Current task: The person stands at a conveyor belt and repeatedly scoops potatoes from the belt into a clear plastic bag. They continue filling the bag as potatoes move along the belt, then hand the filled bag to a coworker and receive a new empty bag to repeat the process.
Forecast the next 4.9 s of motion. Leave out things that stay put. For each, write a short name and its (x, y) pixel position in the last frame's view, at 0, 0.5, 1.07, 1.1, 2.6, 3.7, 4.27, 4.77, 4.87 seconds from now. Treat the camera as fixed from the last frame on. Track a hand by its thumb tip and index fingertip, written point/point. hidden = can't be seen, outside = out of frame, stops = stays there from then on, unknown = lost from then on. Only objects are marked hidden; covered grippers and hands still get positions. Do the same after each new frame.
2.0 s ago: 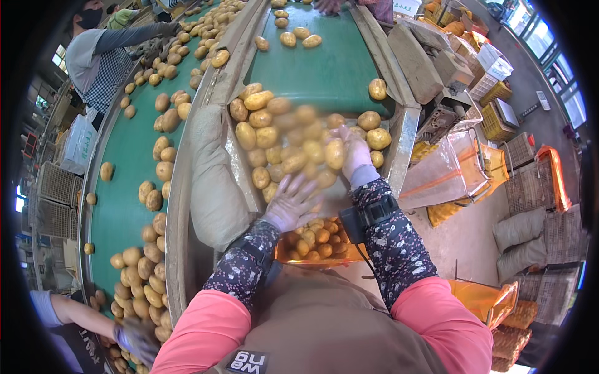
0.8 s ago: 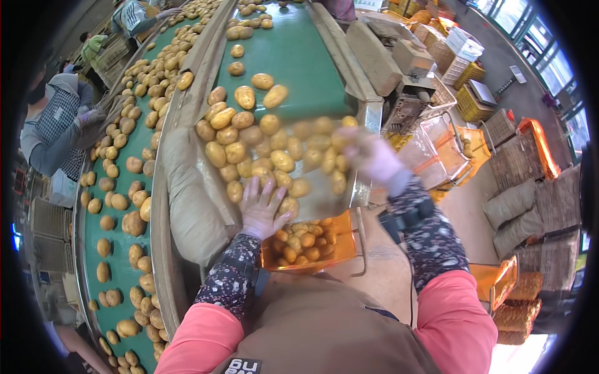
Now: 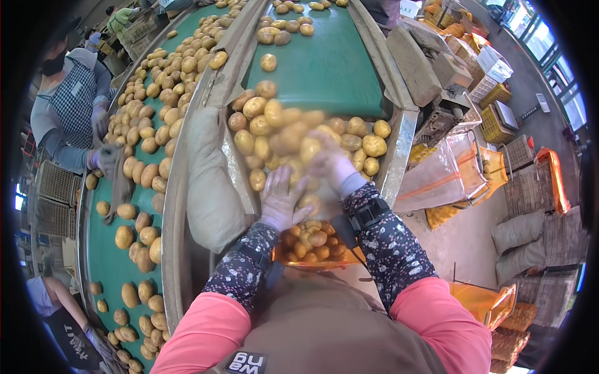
yellow potato: (313, 149) (330, 159) hidden hidden hidden hidden hidden hidden hidden
left hand: (310, 208)/(305, 178) (314, 219)/(324, 202) (314, 217)/(324, 202) (313, 217)/(324, 202) (312, 211)/(311, 185) (311, 219)/(309, 201) (315, 211)/(314, 189) (312, 202)/(313, 176) (313, 203)/(314, 176)
right hand: (311, 158)/(308, 135) (327, 155)/(325, 137) (469, 46)/(469, 25) (448, 62)/(445, 41) (330, 174)/(332, 150) (293, 172)/(291, 157) (315, 164)/(317, 155) (317, 180)/(320, 177) (319, 178)/(321, 173)

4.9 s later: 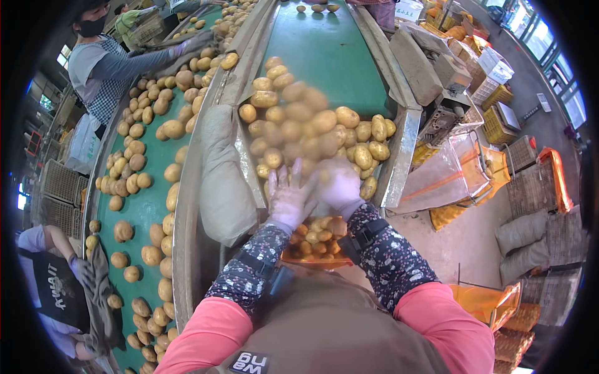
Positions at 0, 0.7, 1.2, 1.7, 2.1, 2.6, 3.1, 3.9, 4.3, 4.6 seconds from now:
yellow potato: hidden hidden hidden hidden hidden hidden hidden (312, 141) (259, 125) hidden
left hand: (315, 202)/(316, 175) (316, 204)/(318, 180) (316, 191)/(313, 172) (312, 188)/(305, 163) (315, 210)/(314, 179) (311, 194)/(297, 161) (324, 213)/(319, 186) (322, 204)/(315, 168) (322, 204)/(319, 171) (321, 209)/(321, 180)
right hand: (320, 177)/(322, 173) (326, 167)/(325, 144) (303, 150)/(311, 126) (322, 173)/(321, 148) (311, 151)/(315, 127) (321, 176)/(318, 160) (287, 126)/(284, 112) (308, 153)/(306, 128) (278, 144)/(285, 117) (332, 129)/(337, 113)

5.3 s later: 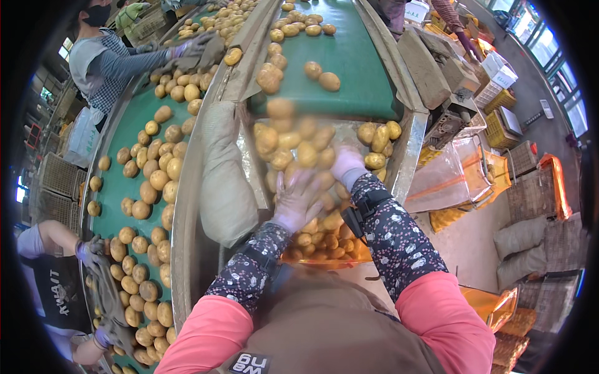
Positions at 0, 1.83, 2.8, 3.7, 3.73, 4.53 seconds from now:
yellow potato: hidden hidden hidden (327, 149) (327, 149) (536, 50)
left hand: (321, 205)/(323, 183) (322, 217)/(321, 194) (314, 229)/(316, 202) (311, 211)/(313, 190) (311, 211)/(313, 190) (312, 206)/(316, 188)
right hand: (330, 158)/(333, 143) (429, 67)/(436, 33) (319, 152)/(327, 131) (334, 164)/(329, 137) (332, 165)/(329, 136) (506, 37)/(512, 24)

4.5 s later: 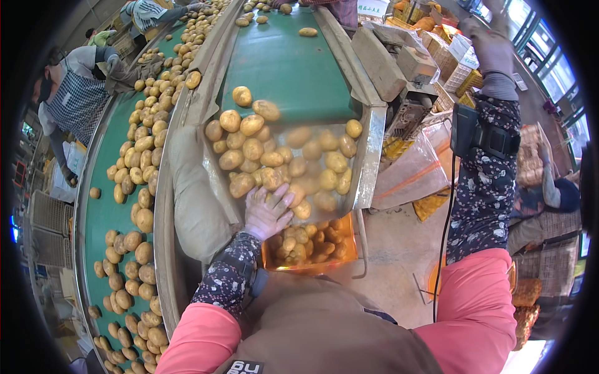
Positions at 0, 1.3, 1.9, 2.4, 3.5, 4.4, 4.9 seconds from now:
yellow potato: hidden (315, 142) (321, 152) (522, 111) hidden hidden hidden
left hand: (289, 213)/(291, 194) (292, 219)/(288, 195) (291, 208)/(287, 186) (294, 209)/(292, 188) (303, 213)/(292, 185) (293, 190)/(279, 162) (299, 196)/(294, 172)
right hand: (465, 17)/(470, 3) (321, 143)/(315, 138) (318, 148)/(308, 146) (501, 110)/(518, 98) (312, 189)/(306, 168) (309, 195)/(300, 177) (284, 145)/(280, 125)

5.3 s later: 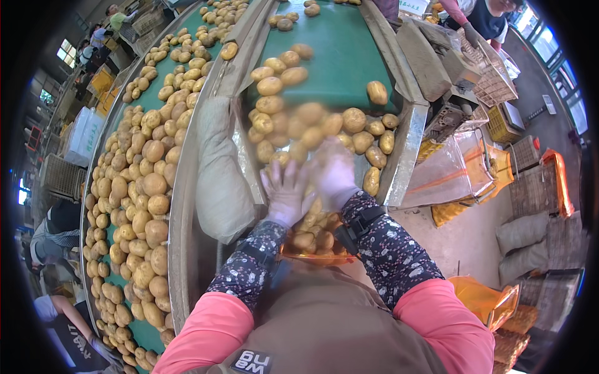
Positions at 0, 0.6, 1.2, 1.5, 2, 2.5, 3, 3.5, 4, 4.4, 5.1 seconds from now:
left hand: (313, 194)/(306, 168) (318, 199)/(317, 175) (320, 205)/(326, 187) (289, 197)/(274, 169) (306, 226)/(299, 203) (304, 227)/(300, 207) (308, 241)/(312, 222) (305, 213)/(297, 195) (307, 229)/(311, 214) (306, 223)/(309, 207) (318, 222)/(333, 213)
right hand: (315, 158)/(321, 145) (310, 139)/(309, 130) (313, 155)/(312, 130) (314, 150)/(318, 134) (318, 198)/(319, 171) (313, 225)/(310, 203) (313, 198)/(312, 171) (318, 220)/(316, 202) (317, 212)/(312, 196) (320, 228)/(321, 220) (321, 264)/(316, 251)

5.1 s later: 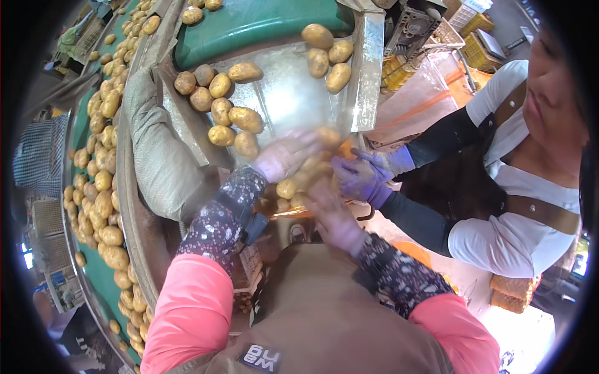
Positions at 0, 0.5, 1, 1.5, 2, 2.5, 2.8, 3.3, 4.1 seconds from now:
orange mesh bag on metal frame: (416, 260) (418, 296) (426, 305) (427, 292) (427, 277) (448, 253) (418, 215) (316, 193) (309, 186)
left hand: (300, 162)/(319, 143) (308, 148)/(326, 138) (307, 140)/(326, 130) (307, 143)/(324, 133) (309, 144)/(324, 133) (309, 146)/(323, 135) (308, 150)/(323, 139) (308, 154)/(325, 139) (311, 143)/(326, 130)
right hand: (321, 222)/(309, 205) (409, 310)/(426, 303) (402, 306)/(405, 309) (413, 294)/(416, 295) (418, 282)/(418, 283) (426, 239)/(428, 239) (352, 204)/(357, 201) (229, 213)/(234, 205) (358, 185)/(360, 170)

